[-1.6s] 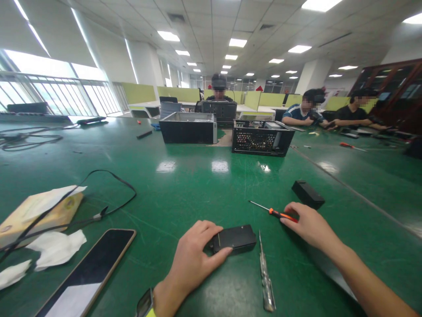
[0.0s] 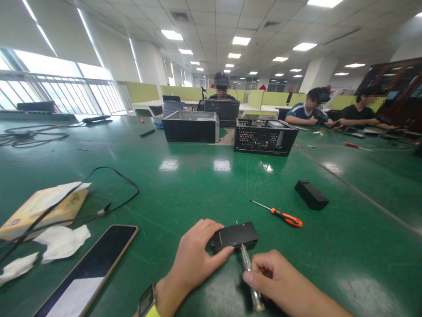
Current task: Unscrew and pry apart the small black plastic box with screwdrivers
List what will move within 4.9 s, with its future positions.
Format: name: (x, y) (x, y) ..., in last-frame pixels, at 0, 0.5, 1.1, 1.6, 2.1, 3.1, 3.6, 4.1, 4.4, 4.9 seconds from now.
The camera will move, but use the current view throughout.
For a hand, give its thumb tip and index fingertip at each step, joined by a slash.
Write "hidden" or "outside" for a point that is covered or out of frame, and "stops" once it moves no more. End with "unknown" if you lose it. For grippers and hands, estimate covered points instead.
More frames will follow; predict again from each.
orange and black screwdriver: (281, 215) (281, 215) (281, 215) (281, 215) (281, 215) (281, 215) (289, 204) (282, 219) (278, 215) (265, 211)
clear-handled screwdriver: (249, 271) (255, 276) (261, 271) (262, 280) stops
small black plastic box: (236, 237) (235, 239) (233, 238) (237, 243) (347, 196) (338, 204) stops
small black plastic box: (311, 195) (311, 195) (311, 195) (311, 195) (311, 195) (232, 245) stops
left hand: (228, 246)/(226, 232) (228, 248)/(226, 232) (228, 248)/(225, 231) (232, 256)/(230, 235) (224, 238)/(221, 219) (230, 252)/(227, 220) (231, 251)/(229, 237) (232, 254)/(229, 238) (235, 255)/(230, 239) (234, 261)/(229, 240)
right hand: (241, 276)/(262, 289) (264, 271)/(283, 290) outside (244, 257)/(239, 229) (342, 195)/(363, 200) (247, 257)/(239, 232) (297, 205)/(294, 204) (290, 215)/(288, 212) (284, 208)/(283, 209) (273, 210)/(268, 209)

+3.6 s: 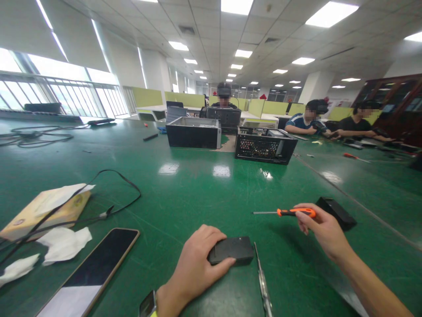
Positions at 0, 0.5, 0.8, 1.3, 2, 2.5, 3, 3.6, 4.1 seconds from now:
orange and black screwdriver: (289, 212) (282, 227) (279, 223) (266, 218) (261, 229) (259, 230) (261, 233) (271, 233) (271, 233)
clear-handled screwdriver: (263, 285) (263, 285) (263, 285) (263, 285) (263, 285) (263, 285) (263, 285) (263, 285) (266, 298)
left hand: (231, 258)/(230, 244) (233, 261)/(230, 245) (235, 262)/(231, 246) (235, 268)/(230, 247) (230, 266)/(231, 247) (230, 266)/(230, 247) (230, 265)/(231, 246) (230, 263)/(232, 247) (230, 261)/(231, 246)
right hand: (297, 213)/(293, 212) (290, 223)/(287, 220) (284, 216)/(283, 216) (273, 218)/(269, 216) (263, 213)/(267, 221) (260, 217)/(267, 224) (263, 224)/(263, 222) (265, 259)/(282, 271) outside

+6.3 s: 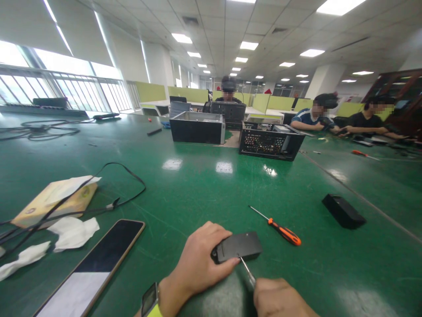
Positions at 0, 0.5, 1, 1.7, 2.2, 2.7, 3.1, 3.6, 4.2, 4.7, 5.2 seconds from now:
orange and black screwdriver: (279, 228) (279, 228) (279, 228) (279, 228) (279, 228) (279, 228) (279, 228) (279, 228) (295, 218) (295, 218) (274, 203)
clear-handled screwdriver: hidden (245, 275) (255, 293) (256, 298) stops
small black plastic box: (344, 211) (344, 211) (344, 211) (344, 211) (348, 208) (360, 203) (253, 227) (248, 237) stops
small black plastic box: (237, 247) (238, 247) (237, 247) (269, 219) (326, 205) (326, 205) (326, 205) (326, 205) (326, 205) (326, 205) hidden
left hand: (235, 260)/(235, 241) (236, 259)/(234, 240) (237, 261)/(233, 240) (228, 240)/(224, 219) (224, 236)/(223, 222) (224, 235)/(223, 222) (229, 246)/(227, 216) (233, 248)/(233, 229) stops

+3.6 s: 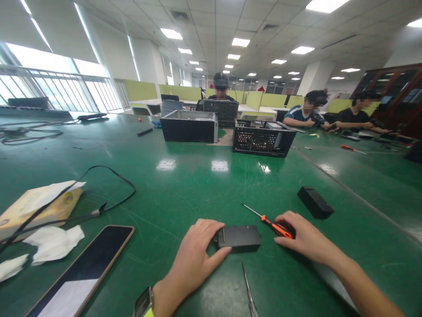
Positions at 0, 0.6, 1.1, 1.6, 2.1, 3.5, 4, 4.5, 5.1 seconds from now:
orange and black screwdriver: (272, 225) (286, 214) (287, 214) (264, 201) (272, 205) (273, 207) (273, 208) (264, 210) (258, 211)
right hand: (277, 235)/(277, 225) (304, 208)/(296, 205) (303, 209)/(296, 205) (262, 198)/(261, 188) (269, 198)/(269, 192) (271, 200)/(269, 191) (269, 200)/(268, 192) (269, 198)/(267, 191) (262, 202)/(260, 194)

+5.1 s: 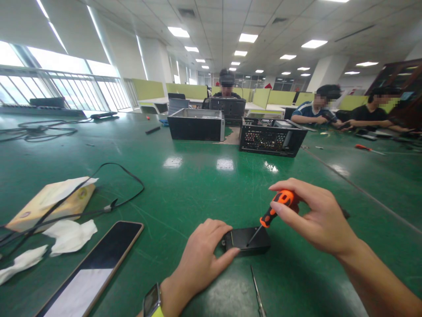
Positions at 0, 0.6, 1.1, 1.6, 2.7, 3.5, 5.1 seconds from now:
orange and black screwdriver: (271, 214) (274, 223) (295, 224) (292, 237) stops
clear-handled screwdriver: (258, 296) (258, 296) (258, 296) (258, 296) (276, 284) (273, 278) (268, 303)
right hand: (275, 205)/(272, 196) (279, 219)/(270, 203) (301, 226)/(307, 227) (277, 279)/(299, 293) (289, 306)/outside (284, 311)/(286, 298) outside

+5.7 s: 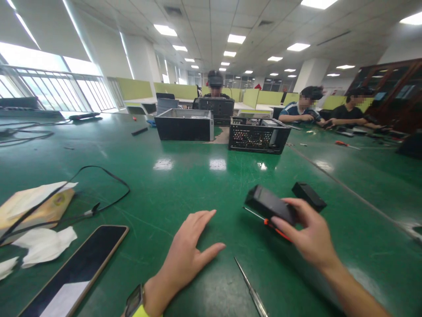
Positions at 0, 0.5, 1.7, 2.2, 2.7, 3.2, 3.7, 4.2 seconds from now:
orange and black screwdriver: (272, 225) (272, 225) (272, 225) (274, 226) (282, 212) (281, 213) (255, 195) (255, 193)
small black plastic box: (270, 206) hidden (333, 201) stops
small black plastic box: (309, 195) (309, 195) (232, 231) stops
left hand: (221, 242)/(218, 215) (213, 233)/(214, 217) (221, 243)/(221, 221) (219, 243)/(220, 228) stops

